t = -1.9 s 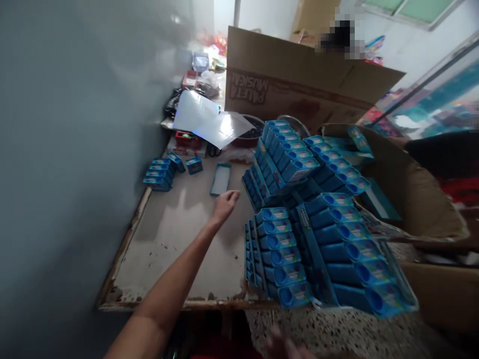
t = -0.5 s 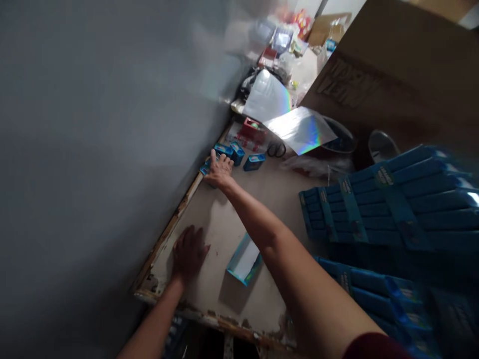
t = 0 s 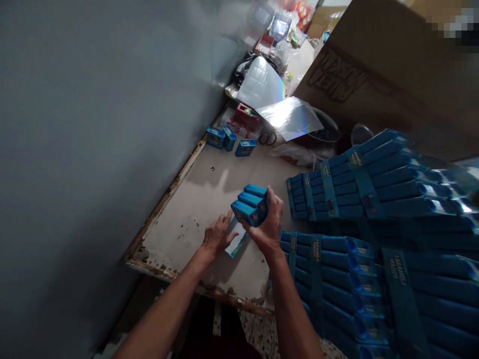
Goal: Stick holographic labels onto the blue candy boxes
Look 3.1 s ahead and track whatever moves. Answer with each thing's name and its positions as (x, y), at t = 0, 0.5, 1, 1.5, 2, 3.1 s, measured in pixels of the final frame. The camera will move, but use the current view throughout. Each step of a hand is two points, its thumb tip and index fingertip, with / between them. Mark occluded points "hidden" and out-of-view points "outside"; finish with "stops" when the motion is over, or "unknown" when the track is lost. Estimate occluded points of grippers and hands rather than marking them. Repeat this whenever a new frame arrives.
open blue cardboard display tray: (237, 240) (229, 243) (228, 238) stops
bunch of three blue candy boxes: (251, 204) (234, 218) stops
blue candy box: (245, 148) (245, 148) (244, 148) (227, 134) (224, 128) (240, 254)
bunch of blue candy boxes: (222, 138) (222, 138) (222, 138) (222, 138) (222, 138) (231, 269)
left hand: (231, 230)/(229, 215) (220, 228)/(223, 218) (207, 217)/(205, 205) (207, 218)/(205, 206) (207, 218)/(205, 205) (218, 249)/(223, 235)
right hand: (244, 216)/(269, 188) (234, 230)/(233, 201) (248, 156)/(250, 138) (215, 146)/(216, 140) (229, 135)/(222, 123) (228, 286)/(232, 261)

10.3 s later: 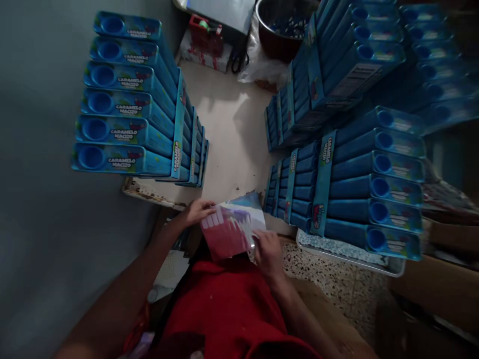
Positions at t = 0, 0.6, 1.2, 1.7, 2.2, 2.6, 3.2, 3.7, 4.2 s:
holographic label sheet: (232, 229) (229, 229) (237, 223) (252, 252) stops
holographic label strip: hidden hidden (280, 244) hidden outside (459, 87) (468, 95) hidden hidden
holographic label strip: hidden hidden hidden hidden hidden hidden hidden outside (397, 130)
left hand: (219, 211)/(217, 212) (219, 206)/(221, 208) (239, 191)/(259, 200) (390, 204)/(352, 201) (396, 102)/(360, 118) (382, 105)/(355, 118) (353, 124)/(317, 129) outside/(470, 121) (419, 126)/(367, 131)
right hand: (255, 236)/(252, 228) (229, 215)/(225, 208) (292, 253)/(286, 257) (441, 195)/(419, 206) (408, 114)/(409, 127) (399, 116)/(397, 129) (408, 113)/(468, 118) outside (413, 133)/(430, 119)

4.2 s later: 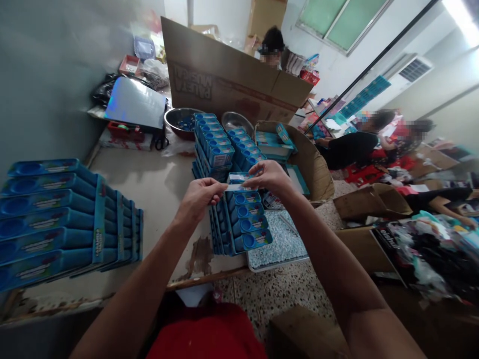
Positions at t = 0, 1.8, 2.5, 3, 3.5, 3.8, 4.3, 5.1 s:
holographic label sheet: (195, 295) hidden (186, 317) outside outside outside (182, 339) (184, 272)

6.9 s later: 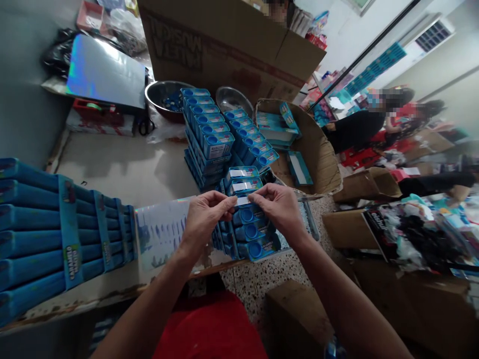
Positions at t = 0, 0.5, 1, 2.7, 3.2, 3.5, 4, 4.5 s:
holographic label sheet: (166, 235) (166, 235) (166, 235) (166, 235) (178, 236) (173, 243) stops
left hand: (239, 197)/(232, 204) (224, 204)/(217, 203) (275, 259)/(257, 234) (238, 214)/(226, 220) (179, 209)/(178, 206) (174, 215)/(181, 210) stops
right hand: (250, 194)/(255, 199) (269, 175)/(284, 186) (249, 179)/(268, 192) (253, 208)/(263, 198) (211, 277)/(206, 282) (188, 218)/(185, 207) (185, 231)/(185, 228) (186, 221)/(183, 217)

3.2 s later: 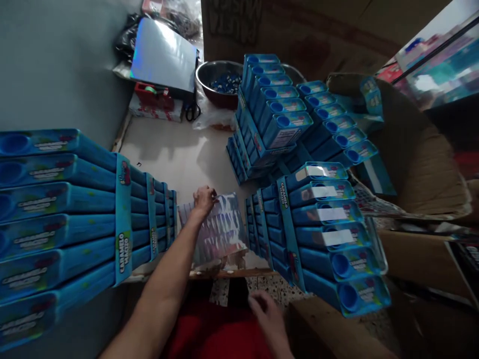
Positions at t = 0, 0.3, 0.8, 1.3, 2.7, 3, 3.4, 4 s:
holographic label sheet: (215, 229) (210, 237) (210, 234) (209, 236) (210, 251) stops
holographic label strip: hidden hidden hidden hidden (362, 302) (348, 269) (331, 256) (348, 266)
left hand: (217, 201)/(216, 197) (212, 207)/(219, 202) (213, 202)/(217, 202) (214, 204)/(216, 203) (356, 307)/(333, 298) (354, 278)/(332, 270) (332, 258)/(296, 233) outside/(411, 353)
right hand: (254, 291)/(247, 296) (227, 213)/(224, 200) (222, 226)/(221, 222) (223, 215)/(220, 210) (393, 305)/(383, 307) (367, 261)/(365, 267) (347, 251)/(377, 249) outside

